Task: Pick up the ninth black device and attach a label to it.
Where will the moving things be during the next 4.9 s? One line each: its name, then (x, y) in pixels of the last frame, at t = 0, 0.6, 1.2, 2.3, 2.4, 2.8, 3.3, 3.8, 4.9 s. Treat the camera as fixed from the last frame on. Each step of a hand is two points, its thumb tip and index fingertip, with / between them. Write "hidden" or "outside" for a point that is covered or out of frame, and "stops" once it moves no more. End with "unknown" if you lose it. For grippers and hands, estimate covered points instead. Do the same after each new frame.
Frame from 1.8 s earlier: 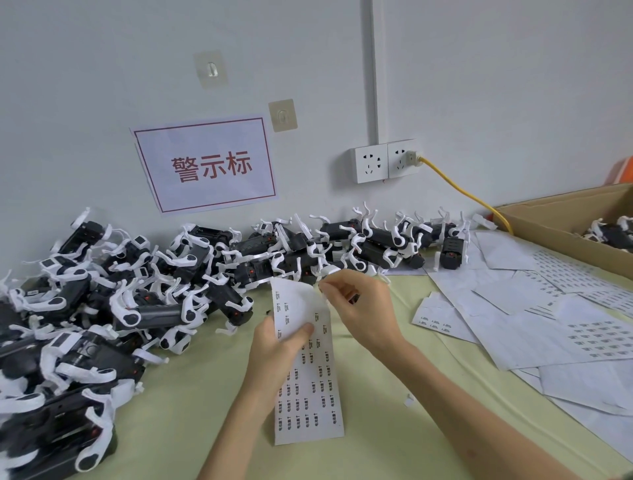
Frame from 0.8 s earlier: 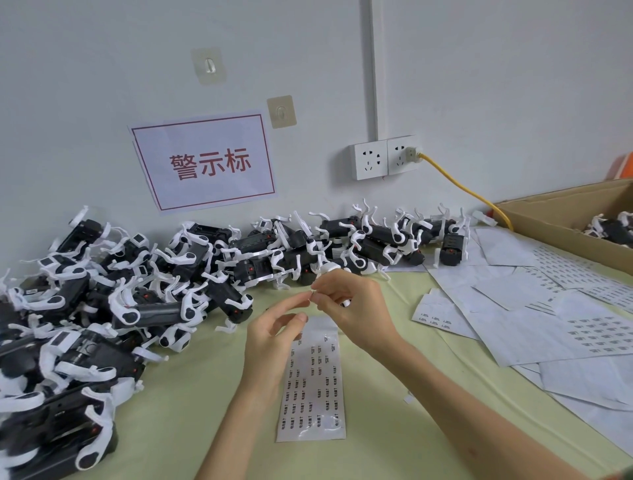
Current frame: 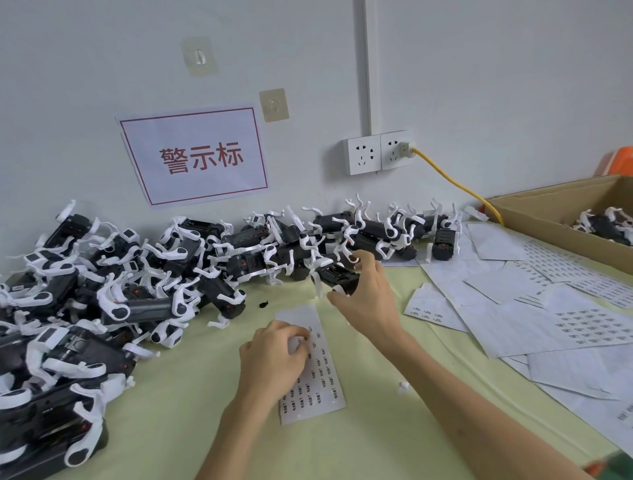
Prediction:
black device with white legs: (337, 277) (319, 275) (313, 303) (293, 295) stops
left hand: (301, 335)/(311, 328) (260, 296)/(268, 288) (304, 302)/(320, 314) (303, 312)/(296, 291) (305, 314)/(296, 290) (306, 315)/(289, 287) (307, 316)/(289, 288) (309, 317)/(292, 285) (308, 310)/(299, 288)
right hand: (333, 292)/(352, 254) (334, 263)/(351, 233) (323, 273)/(326, 254) (309, 283)/(310, 293) (309, 284)/(310, 294) (308, 285)/(310, 294) (307, 287)/(308, 295) (306, 290)/(310, 297) (311, 282)/(309, 285)

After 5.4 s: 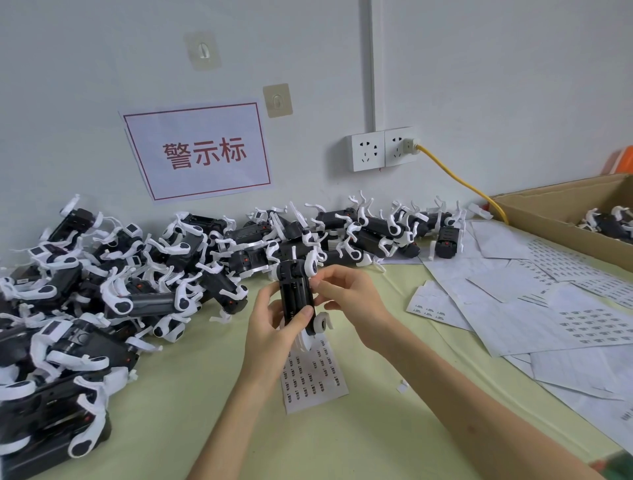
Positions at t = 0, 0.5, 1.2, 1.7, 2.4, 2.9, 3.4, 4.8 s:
left hand: (311, 308)/(297, 282) (311, 304)/(297, 280) (305, 299)/(301, 286) (298, 297)/(297, 287) (301, 299)/(296, 287) (307, 300)/(297, 284) (314, 302)/(299, 282) (313, 303)/(299, 282)
right hand: (309, 282)/(313, 286) (312, 279)/(312, 286) (312, 280)/(312, 285) (311, 279)/(318, 269) (312, 280)/(322, 255) (315, 277)/(320, 251) (315, 278)/(321, 253) (314, 279)/(323, 257)

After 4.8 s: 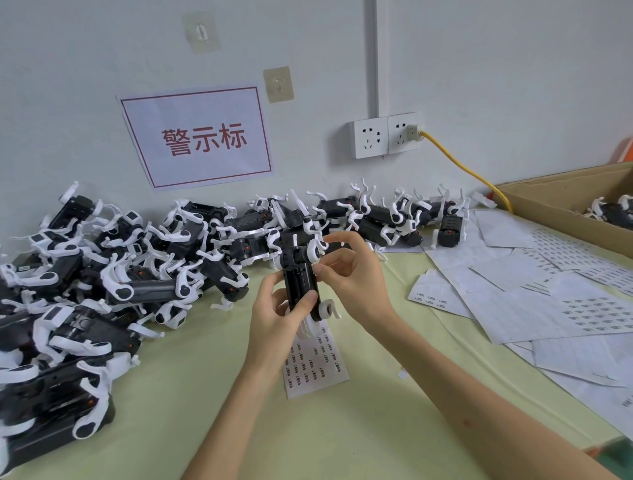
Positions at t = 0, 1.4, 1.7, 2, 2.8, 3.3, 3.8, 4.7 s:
left hand: (314, 290)/(299, 269) (310, 289)/(312, 269) (313, 290)/(320, 268) (310, 287)/(320, 267) (299, 281)/(321, 289) (301, 278)/(322, 282) (298, 279)/(321, 288) (295, 283)/(317, 287)
right hand: (315, 266)/(324, 244) (308, 262)/(316, 271) (313, 266)/(325, 272) (310, 267)/(322, 272) (311, 263)/(326, 276) (307, 273)/(328, 278) (310, 265)/(329, 275) (305, 278)/(323, 282)

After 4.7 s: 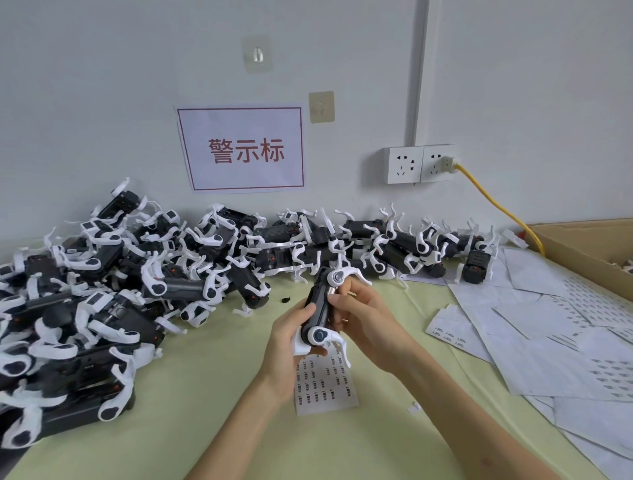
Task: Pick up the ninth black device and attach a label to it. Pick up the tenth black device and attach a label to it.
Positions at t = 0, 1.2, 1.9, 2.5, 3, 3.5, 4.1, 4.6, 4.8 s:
black device with white legs: (320, 306) (368, 328) hidden hidden hidden hidden hidden hidden hidden
black device with white legs: (182, 289) (182, 289) (182, 289) (182, 289) (165, 294) (235, 278) (341, 278) (350, 304) (340, 292)
left hand: (318, 303)/(338, 309) (292, 296)/(329, 324) (304, 313)/(324, 327) (276, 308)/(291, 310) unknown
right hand: (328, 299)/(344, 305) (394, 311)/(381, 322) (506, 265)/(491, 262) (277, 286)/(300, 242) (148, 293)/(166, 230) (231, 298)/(233, 252) (321, 283)/(329, 279) (357, 280)/(337, 289) (354, 281)/(346, 276)

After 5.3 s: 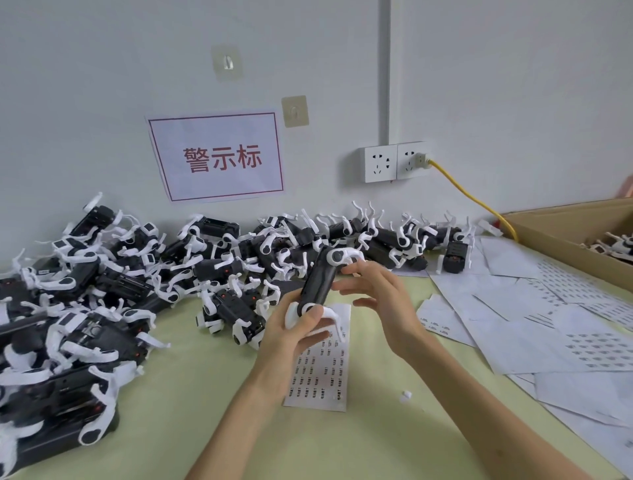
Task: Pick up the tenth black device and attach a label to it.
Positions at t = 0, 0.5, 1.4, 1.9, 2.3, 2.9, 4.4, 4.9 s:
white label sheet: (321, 358) (321, 358) (340, 344) (342, 351) (346, 359) (334, 359) (340, 370) (340, 370)
black device with white legs: (318, 283) (273, 300) (281, 311) (281, 312) (302, 320) (297, 316) (287, 315) (291, 317)
left hand: (324, 308)/(318, 295) (305, 307)/(304, 307) (299, 301)/(307, 304) (299, 303)/(309, 305) (325, 325)/(330, 321) (320, 321)/(334, 307) (298, 303)/(308, 311) (305, 304)/(317, 307)
right hand: (359, 261)/(343, 274) (338, 316)/(346, 287) (331, 307)/(333, 290) (329, 302)/(326, 294) (340, 302)/(337, 305) (343, 299)/(338, 302) (346, 290)/(342, 274) (339, 293)/(335, 285)

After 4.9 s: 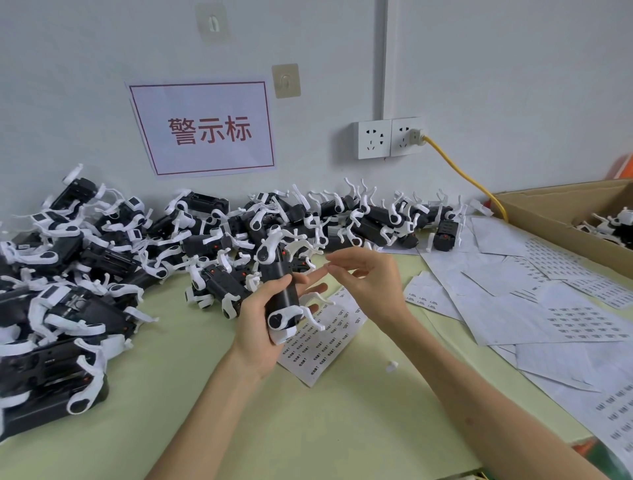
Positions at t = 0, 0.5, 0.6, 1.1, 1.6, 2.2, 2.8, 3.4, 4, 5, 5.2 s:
black device with white legs: (280, 289) (278, 288) (279, 289) (282, 287) (302, 293) (303, 293) (304, 293) (305, 293) (307, 298) (310, 304) (308, 304)
small label sticker: (327, 264) (325, 270) (325, 272) (318, 274) (312, 280) (312, 280) (313, 279) (314, 280) hidden hidden hidden
left hand: (295, 277)/(306, 280) (292, 275)/(305, 281) (293, 275)/(305, 281) (314, 287)/(310, 288) (324, 302)/(323, 287) (331, 299)/(321, 282) (332, 299)/(318, 284) (335, 299)/(318, 286) (330, 304)/(333, 293) (325, 320)/(326, 316) (324, 320)/(322, 318)
right hand: (329, 267)/(325, 259) (327, 272)/(325, 271) (327, 273)/(327, 274) (321, 275)/(321, 279) (313, 277)/(315, 286) (315, 277)/(316, 285) (317, 276)/(317, 285) (316, 276)/(319, 285) (306, 286)/(315, 284) (309, 288)/(310, 282) (311, 287)/(317, 286)

